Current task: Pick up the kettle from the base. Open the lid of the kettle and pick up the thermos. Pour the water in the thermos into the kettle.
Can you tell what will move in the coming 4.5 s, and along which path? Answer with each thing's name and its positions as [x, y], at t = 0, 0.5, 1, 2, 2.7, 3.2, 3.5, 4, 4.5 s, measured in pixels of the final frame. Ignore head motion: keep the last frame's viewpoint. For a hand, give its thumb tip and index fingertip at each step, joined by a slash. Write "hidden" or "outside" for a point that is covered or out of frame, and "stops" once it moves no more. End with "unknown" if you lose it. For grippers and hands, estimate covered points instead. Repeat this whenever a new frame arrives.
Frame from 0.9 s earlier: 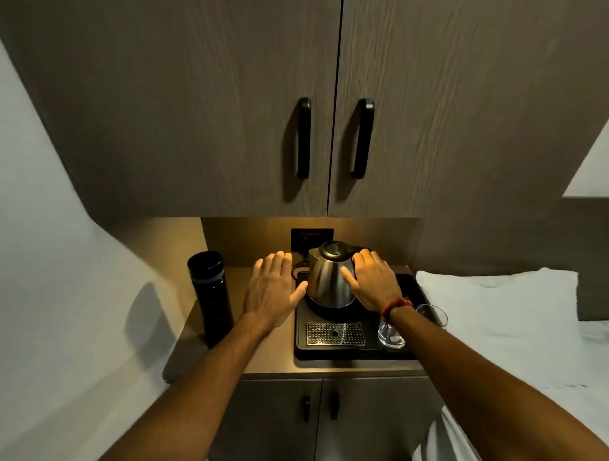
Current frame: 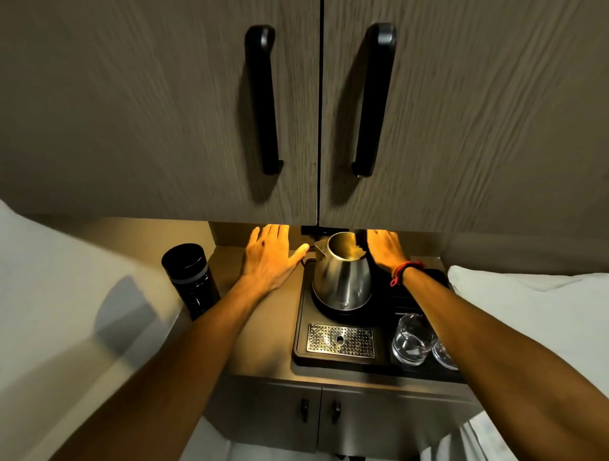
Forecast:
stainless steel kettle: [342, 276] [324, 258] [252, 289] [248, 295] [244, 294] [245, 296] stops
black thermos: [196, 287] [203, 305] [199, 305] [198, 294] [198, 307] [181, 303] [175, 307] [174, 306] [199, 303]
black thermos cap: [185, 261] [187, 253] [189, 246] [250, 346] stops
left hand: [303, 244]/[282, 225] [230, 255]/[210, 235] [212, 251]/[189, 234] [234, 306]/[202, 300] [221, 298]/[197, 275] [221, 302]/[197, 273] [217, 304]/[192, 273] [214, 299]/[194, 268] [229, 289]/[203, 269]
right hand: [377, 240]/[372, 247] [369, 237]/[379, 244] [303, 264]/[293, 277] [275, 259]/[274, 250] [264, 252]/[265, 262] [265, 251]/[264, 261] [265, 250]/[264, 263] [266, 252]/[265, 260] [260, 251]/[265, 253]

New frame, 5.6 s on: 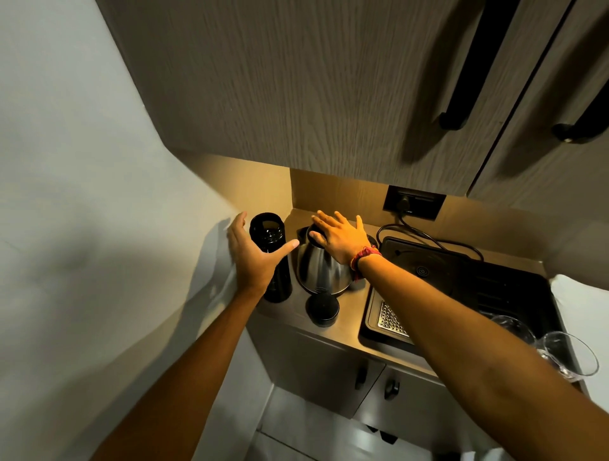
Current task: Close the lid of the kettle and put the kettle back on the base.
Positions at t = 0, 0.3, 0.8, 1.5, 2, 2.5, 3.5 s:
stainless steel kettle: [324, 263] [318, 268] [318, 268] [318, 268] [333, 264] [373, 252] [455, 263]
black thermos: [272, 259] [272, 257] [269, 257] [271, 259] [271, 245] stops
black thermos cap: [323, 308] [313, 306] [308, 251] [260, 216] [267, 216] stops
left hand: [296, 239]/[249, 216] [295, 243]/[246, 223] [286, 260]/[260, 240] [288, 259]/[252, 241] [356, 262]/[340, 217] [376, 257]/[356, 211] [458, 265]/[432, 214]
right hand: [313, 235]/[315, 218] [311, 322]/[304, 300] [301, 255]/[297, 216] [251, 235]/[238, 199] [359, 250]/[363, 238] [444, 241]/[438, 251] [491, 250]/[508, 229]

